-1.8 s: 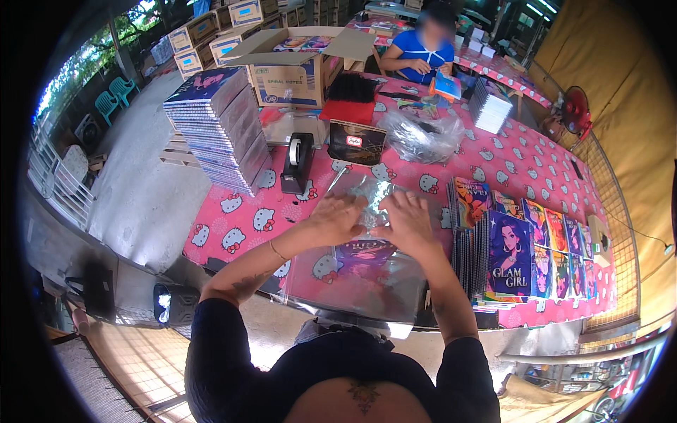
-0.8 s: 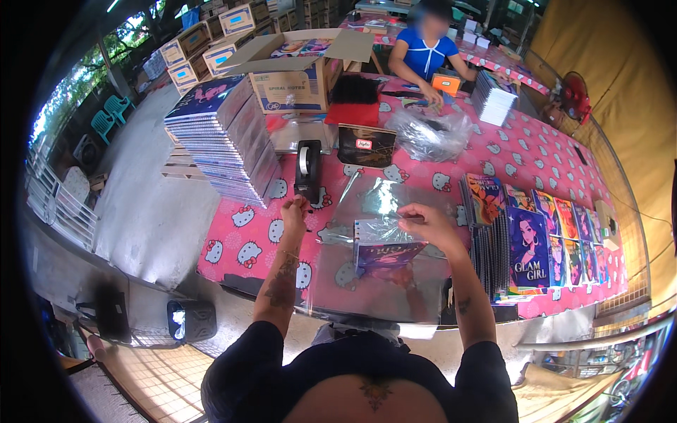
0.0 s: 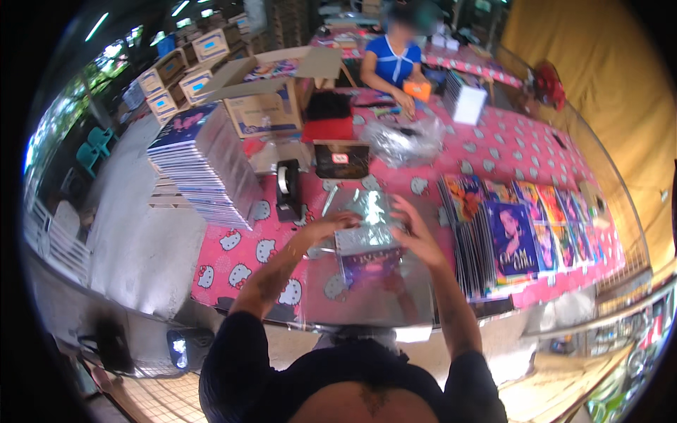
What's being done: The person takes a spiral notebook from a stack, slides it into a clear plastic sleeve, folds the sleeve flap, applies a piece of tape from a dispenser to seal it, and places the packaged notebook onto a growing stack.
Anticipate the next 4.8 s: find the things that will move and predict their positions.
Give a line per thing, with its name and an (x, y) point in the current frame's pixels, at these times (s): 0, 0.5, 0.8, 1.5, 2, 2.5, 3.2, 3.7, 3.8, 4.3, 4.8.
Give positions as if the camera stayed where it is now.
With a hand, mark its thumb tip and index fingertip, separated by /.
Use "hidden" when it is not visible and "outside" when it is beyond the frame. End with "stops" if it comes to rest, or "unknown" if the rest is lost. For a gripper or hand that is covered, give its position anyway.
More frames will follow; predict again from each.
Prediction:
plastic-wrapped bundle of purple spiral notebooks: (369, 254) (279, 174) (185, 107) stops
bundle of spiral notebooks with purple front and blue back: (512, 239) (512, 239) (512, 239) (513, 242) (515, 240) (529, 250) (397, 261) (259, 264) (258, 264) (253, 265) (265, 262)
left hand: (354, 228)/(360, 224) (243, 179)/(233, 168) (165, 107)/(148, 132) (486, 251)/(476, 235) (480, 241)/(478, 234) (496, 258)/(491, 235) (369, 282)/(353, 246) (251, 281)/(238, 259) (253, 282)/(239, 259) (243, 272)/(226, 242) (270, 280)/(250, 236)
right hand: (391, 236)/(399, 207) (369, 218)/(379, 185) (421, 244)/(431, 216) (526, 244)/(528, 241) (534, 235)/(530, 231) (544, 249)/(538, 236) (424, 276)/(435, 223) (273, 274)/(284, 237) (270, 274)/(283, 238) (268, 275)/(279, 241) (270, 278)/(278, 243)

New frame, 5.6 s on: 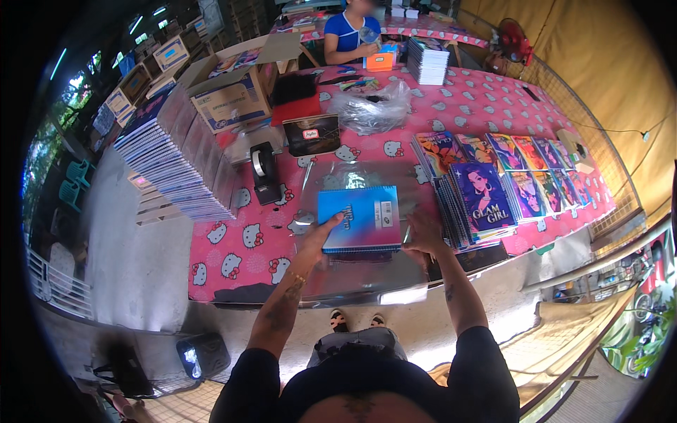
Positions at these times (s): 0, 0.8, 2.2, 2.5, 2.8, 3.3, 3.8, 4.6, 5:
clear plastic wrapping sheet: (360, 227) (360, 227) (356, 216) (359, 209) (358, 208) (360, 207) (362, 209) (358, 217) (358, 219)
left hand: (339, 216)/(337, 217) (322, 215)/(320, 223) (302, 213)/(301, 213) (309, 201)/(307, 199) (356, 179)/(355, 176) (351, 176)/(350, 173) (354, 173)/(357, 168) (361, 218)/(365, 213) (360, 215)/(363, 210)
right hand: (404, 248)/(408, 215) (394, 229)/(393, 228) (401, 219)/(400, 204) (345, 258)/(346, 235) (348, 258)/(348, 237) (351, 255)/(348, 235) (352, 258)/(348, 236) (345, 259)/(349, 234) (346, 259)/(349, 235)

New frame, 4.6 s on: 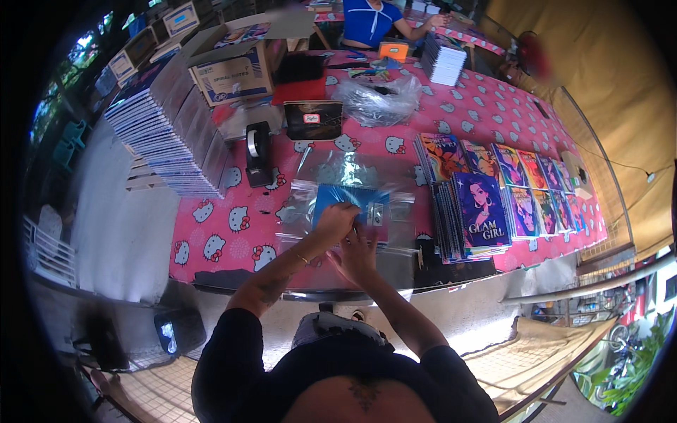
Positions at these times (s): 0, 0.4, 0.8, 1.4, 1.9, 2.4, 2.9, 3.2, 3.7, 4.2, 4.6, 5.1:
bundle of spiral notebooks with purple front and blue back: (352, 214) (352, 214) (352, 214) (352, 214) (352, 214) (352, 214) (347, 217) (361, 215) (334, 203) stops
clear plastic wrapping sheet: (350, 214) (349, 215) (346, 218) (352, 210) (348, 213) (350, 213) (346, 215) (356, 208) (334, 191) stops
left hand: (353, 214)/(358, 209) (353, 211)/(356, 206) (354, 226)/(356, 222) (313, 224)/(308, 210) (254, 180)/(256, 178) (352, 216)/(345, 220) (349, 244)/(341, 231) (333, 230)/(332, 211) (248, 173)/(243, 171) (250, 185)/(251, 187) (261, 178)/(261, 176) (295, 173)/(299, 154)
right hand: (331, 254)/(339, 229) (333, 254)/(338, 230) (335, 254)/(338, 229) (360, 246)/(364, 222) (361, 251)/(365, 226) (357, 250)/(360, 230) (353, 222)/(356, 203) (371, 158)/(370, 170) (526, 295)/(435, 275) (458, 370)/outside (400, 371)/(307, 382) (292, 190)/(297, 139)

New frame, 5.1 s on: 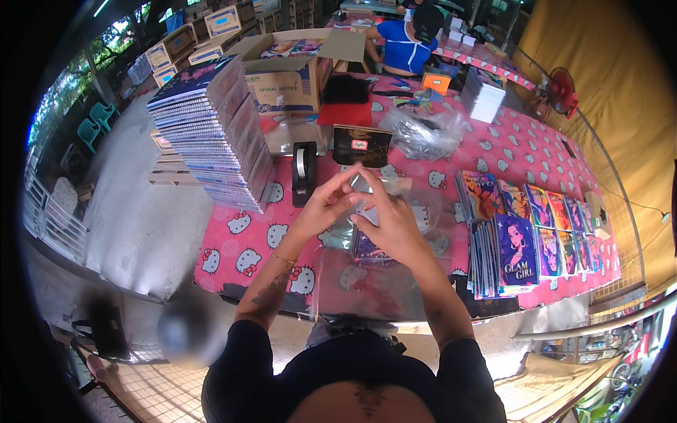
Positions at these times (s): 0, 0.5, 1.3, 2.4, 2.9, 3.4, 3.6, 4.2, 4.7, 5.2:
bundle of spiral notebooks with purple front and blue back: (378, 237) (389, 235) (386, 233) (389, 237) (391, 237) (389, 237) (388, 236) (391, 227) (394, 247) (384, 247)
clear plastic wrapping sheet: (380, 226) (391, 224) (385, 220) (388, 226) (391, 229) (389, 229) (389, 230) (401, 222) (393, 231) (386, 235)
left hand: (354, 203)/(360, 185) (379, 202)/(387, 199) (378, 181)/(375, 176) (380, 217)/(377, 189) (299, 188)/(300, 189) (387, 205)/(379, 201) (381, 211)/(376, 215) (355, 253)/(338, 220) (291, 187)/(287, 186) (301, 186)/(301, 185)
right hand: (353, 221)/(366, 172) (423, 246)/(426, 224) (395, 193)/(389, 184) (397, 218)/(398, 201) (401, 213)/(400, 205) (398, 212)/(398, 202) (393, 211)/(395, 197) (416, 240)/(401, 222) (423, 225)/(431, 198) (371, 221)/(379, 198)

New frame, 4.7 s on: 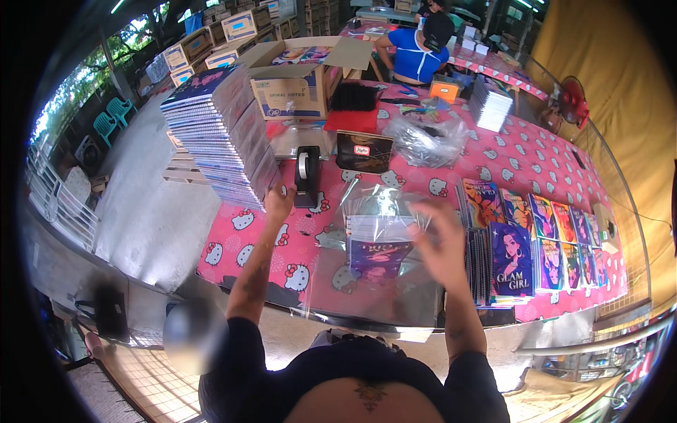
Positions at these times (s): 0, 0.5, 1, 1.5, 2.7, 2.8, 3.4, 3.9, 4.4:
bundle of spiral notebooks with purple front and blue back: (380, 245) (372, 246) (370, 249) (382, 248) (382, 262) (381, 262) (383, 246) stops
clear plastic wrapping sheet: (380, 231) (375, 235) (373, 239) (384, 238) (382, 250) (382, 251) (383, 236) stops
left hand: (296, 186)/(293, 186) (307, 186)/(308, 186) (345, 210)/(351, 195) (381, 210)/(385, 207) (369, 249)/(379, 229) (369, 248)/(378, 232) (387, 213)/(387, 212) (303, 192)/(304, 190) (383, 210)/(375, 201)
right hand: (409, 226)/(419, 200) (363, 221)/(371, 199) (356, 233)/(359, 206) (404, 258)/(407, 230) (395, 250)/(393, 230) (394, 248)/(393, 237) (396, 227)/(395, 210) (399, 223)/(398, 212) (398, 221)/(399, 209)

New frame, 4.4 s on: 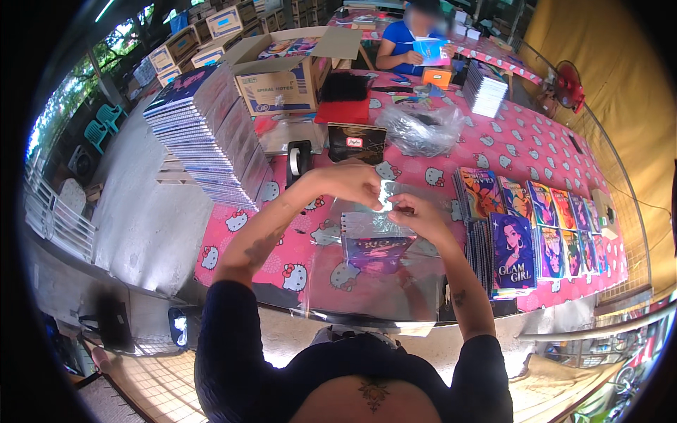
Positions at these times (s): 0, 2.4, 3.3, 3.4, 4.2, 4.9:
bundle of spiral notebooks with purple front and blue back: (378, 241) (175, 73) stops
bundle of spiral notebooks with purple front and blue back: (513, 252) (513, 246) (262, 254) (257, 258) (243, 257) (284, 253)
clear plastic wrapping sheet: (378, 234) (178, 73) stops
left hand: (374, 205)/(364, 196) (485, 254)/(479, 249) (258, 271)/(238, 243) (254, 274)/(234, 246) (268, 268)/(241, 226) (266, 259)/(256, 239)
right hand: (390, 216)/(390, 202) (521, 240)/(523, 224) (282, 260)/(290, 218) (275, 263)/(282, 223) (267, 269)/(274, 227) (397, 248)/(404, 227)

